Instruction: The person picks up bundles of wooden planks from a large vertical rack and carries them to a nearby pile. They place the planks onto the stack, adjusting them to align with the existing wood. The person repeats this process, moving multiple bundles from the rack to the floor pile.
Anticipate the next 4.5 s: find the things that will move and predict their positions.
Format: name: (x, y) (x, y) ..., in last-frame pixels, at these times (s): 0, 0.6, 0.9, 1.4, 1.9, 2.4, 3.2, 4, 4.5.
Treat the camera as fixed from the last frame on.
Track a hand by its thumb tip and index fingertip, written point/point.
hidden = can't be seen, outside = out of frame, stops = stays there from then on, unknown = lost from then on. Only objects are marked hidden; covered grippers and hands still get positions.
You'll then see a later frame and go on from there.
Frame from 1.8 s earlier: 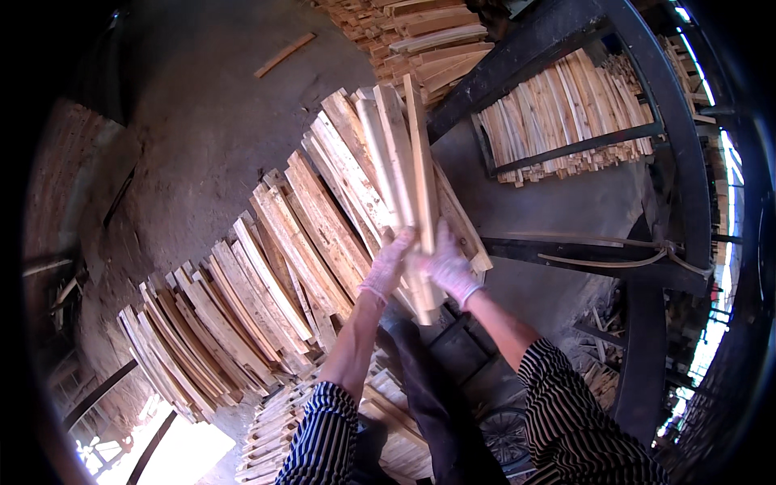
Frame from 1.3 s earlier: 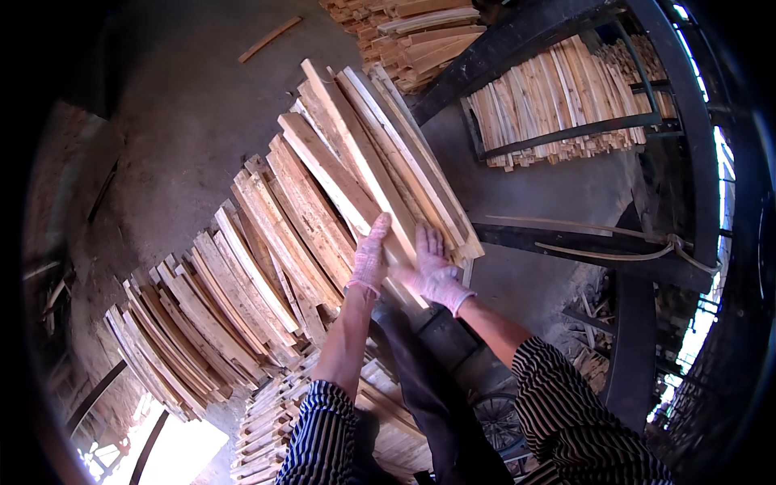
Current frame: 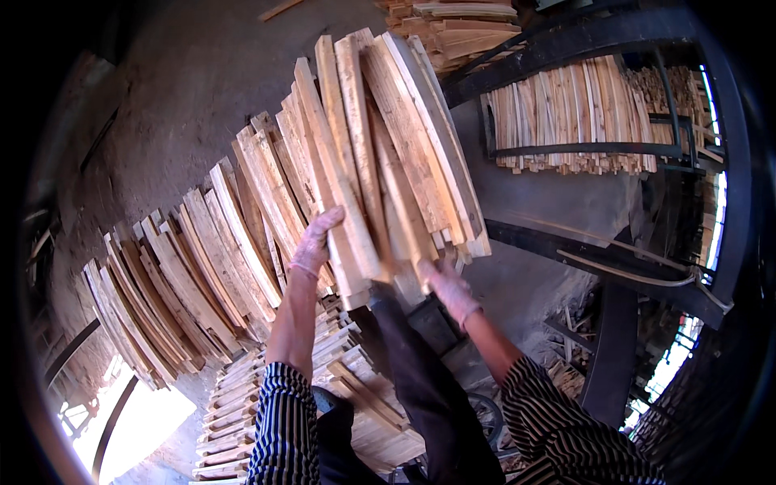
bundle of wooden planks: (361, 179) (371, 173) (332, 275) (246, 443) hidden outside outside outside outside
left hand: (338, 209)/(343, 205) (338, 199)/(343, 190) (318, 293)/(327, 278) outside/(268, 440) outside outside outside outside outside
right hand: (418, 261)/(438, 257) (418, 204)/(421, 193) (399, 274)/(397, 265) (348, 400)/(334, 360) outside outside outside outside outside

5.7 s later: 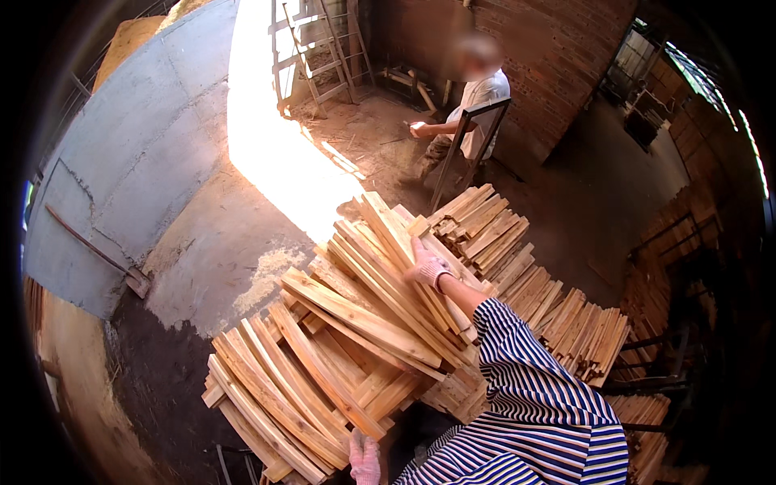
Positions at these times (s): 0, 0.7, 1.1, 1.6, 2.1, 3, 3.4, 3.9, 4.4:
bundle of wooden planks: (400, 273) (406, 295) (397, 301) (397, 301) hidden hidden hidden hidden hidden
pale wooden plank: (267, 418) (256, 415) (263, 413) (270, 413) (260, 399) (248, 439) (234, 438) stops
knotty wooden plank: hidden hidden hidden (275, 404) (284, 374) (290, 396) (286, 397) (302, 388) (278, 413)
yellowish wooden plank: hidden hidden hidden (293, 395) (304, 378) (294, 395) (291, 395) (299, 376) (296, 369)
curved wooden plank: hidden (320, 373) (320, 373) (328, 367) (317, 362) (376, 321) stops
left hand: (366, 439)/(353, 431) (318, 434)/(293, 428) (293, 399)/(260, 407) (271, 415)/(248, 413) (303, 384)/(280, 375) (256, 431)/(237, 436) (266, 407)/(258, 408) (279, 387)/(276, 395) (259, 411)/(252, 413)
right hand: (408, 278)/(419, 239) (435, 304)/(439, 259) (343, 368)/(347, 330) (332, 377)/(335, 338) (333, 381)/(334, 336) (342, 360)/(343, 331) (289, 412)/(310, 377) (339, 359)/(341, 330) (308, 387)/(295, 358)

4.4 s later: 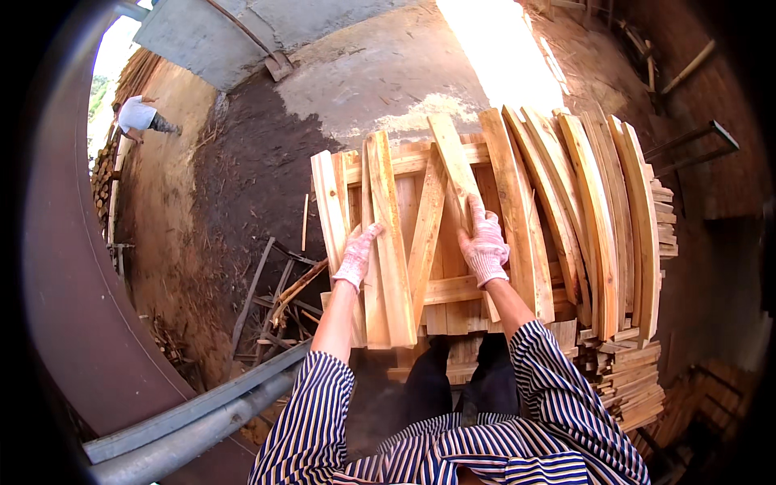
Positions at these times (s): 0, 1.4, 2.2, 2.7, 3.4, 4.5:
knotty wooden plank: (390, 240) (367, 243) stops
yellowish wooden plank: (468, 206) (464, 225) (421, 230) (388, 240) stops
tan wooden plank: (518, 216) (518, 216) (518, 216) (510, 213) (427, 252) (427, 252)
curved wooden plank: hidden (555, 204) (555, 204) (555, 204) (527, 209) (415, 243)
left hand: (377, 226)/(359, 224) (367, 231)/(315, 223) (349, 234)/(336, 230) (346, 232)/(335, 222) (342, 232)/(333, 224) (332, 231)/(326, 223)
right hand: (463, 233)/(474, 195) (452, 245)/(476, 207) (406, 244)/(423, 214) (502, 227)/(526, 194) (514, 229)/(533, 199) (550, 222)/(546, 191)

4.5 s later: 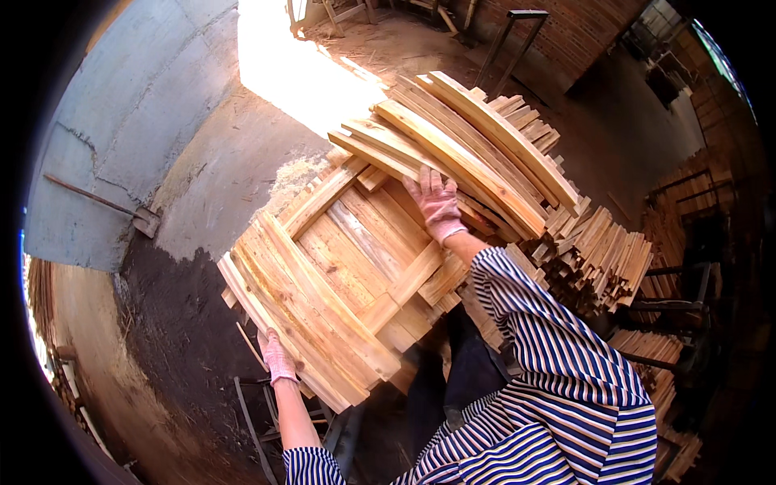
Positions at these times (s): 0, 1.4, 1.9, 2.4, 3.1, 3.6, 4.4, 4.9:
pale wooden plank: (273, 337) (275, 336) (282, 332) (280, 331) (292, 324) (275, 330) (272, 341) (277, 335)
curved wooden plank: (463, 164) (458, 166) (428, 180) (355, 262) stops
curved wooden plank: (418, 182) (347, 281) (347, 281) hidden hidden hidden hidden hidden
flat wooden plank: hidden (412, 155) (402, 171) (407, 189) (407, 189) (407, 189) (383, 213) (375, 256)
knotty wooden plank: hidden hidden hidden (450, 177) (454, 169) (435, 180) (423, 192) (433, 200)
right hand: (427, 196)/(407, 175) (458, 184)/(453, 149) (429, 212)/(430, 180) (356, 271)/(357, 246) (452, 181)/(449, 156) (447, 184)/(437, 161) (390, 239)/(384, 209) (410, 205)/(407, 178)

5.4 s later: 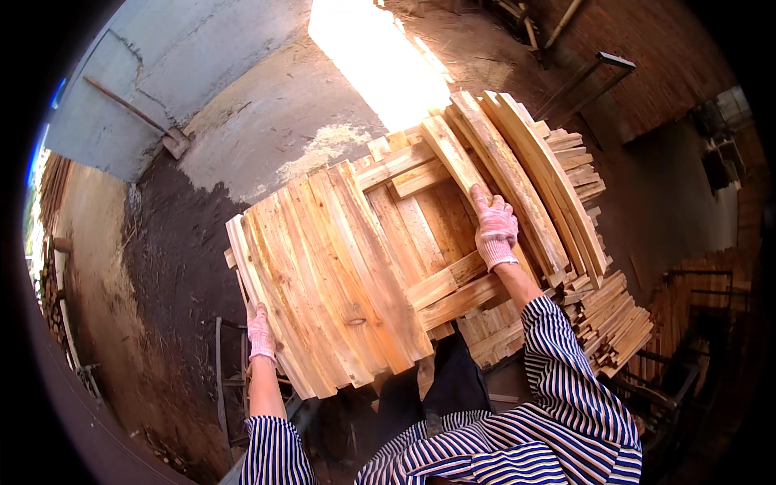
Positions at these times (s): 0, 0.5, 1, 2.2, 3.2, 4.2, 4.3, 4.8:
curved wooden plank: (479, 200) (400, 250) (375, 264) (375, 264) hidden hidden hidden hidden
curved wooden plank: (500, 194) (500, 194) (416, 241) (407, 248) (407, 248) (407, 248) (407, 248) hidden
rough wooden plank: (517, 188) (517, 188) (517, 188) (511, 178) (496, 183) (457, 191) (454, 194) (425, 240)
left hand: (259, 302)/(255, 303) (261, 299)/(256, 299) (261, 304)/(260, 284) (262, 281)/(227, 264) (372, 253)/(330, 202) (377, 253)/(333, 202) unknown
right hand: (489, 221)/(476, 188) (391, 250)/(398, 217) (432, 230)/(443, 206) (495, 184)/(512, 159) (493, 199)/(501, 172) (451, 208)/(465, 177) (446, 208)/(462, 177) (431, 228)/(441, 201)

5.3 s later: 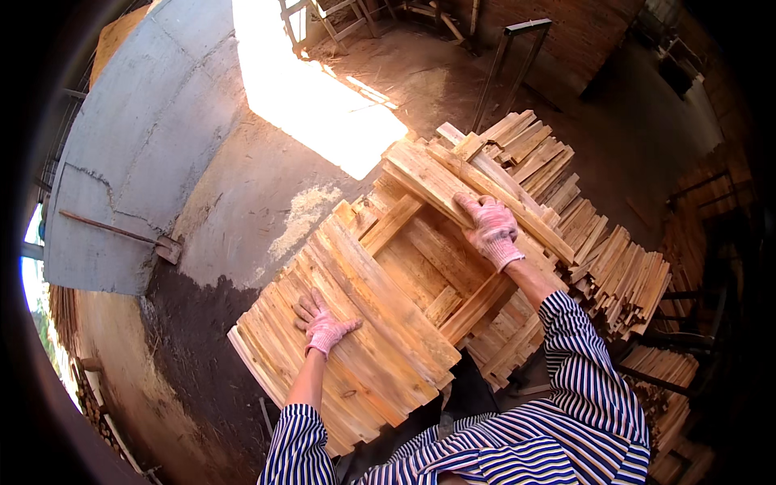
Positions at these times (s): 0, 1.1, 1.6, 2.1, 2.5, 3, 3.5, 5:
wide wooden plank: (461, 204) (408, 280) (408, 280) (408, 280) hidden hidden hidden hidden
curved wooden plank: (503, 200) (495, 186) (442, 220) (425, 266) (427, 268) (427, 268) hidden hidden
tan wooden plank: hidden (485, 218) (485, 218) (485, 218) (473, 224) (455, 219) (443, 270) hidden
pale rough wooden plank: hidden hidden (475, 198) (475, 198) (475, 198) (475, 198) (474, 202) (453, 247)
right hand: (467, 230)/(461, 196) (502, 212)/(499, 181) (450, 248)/(447, 216) (429, 262)/(431, 243) (452, 225)/(432, 204) (452, 233)/(445, 210) (475, 208)/(474, 189) (491, 324)/(475, 332)

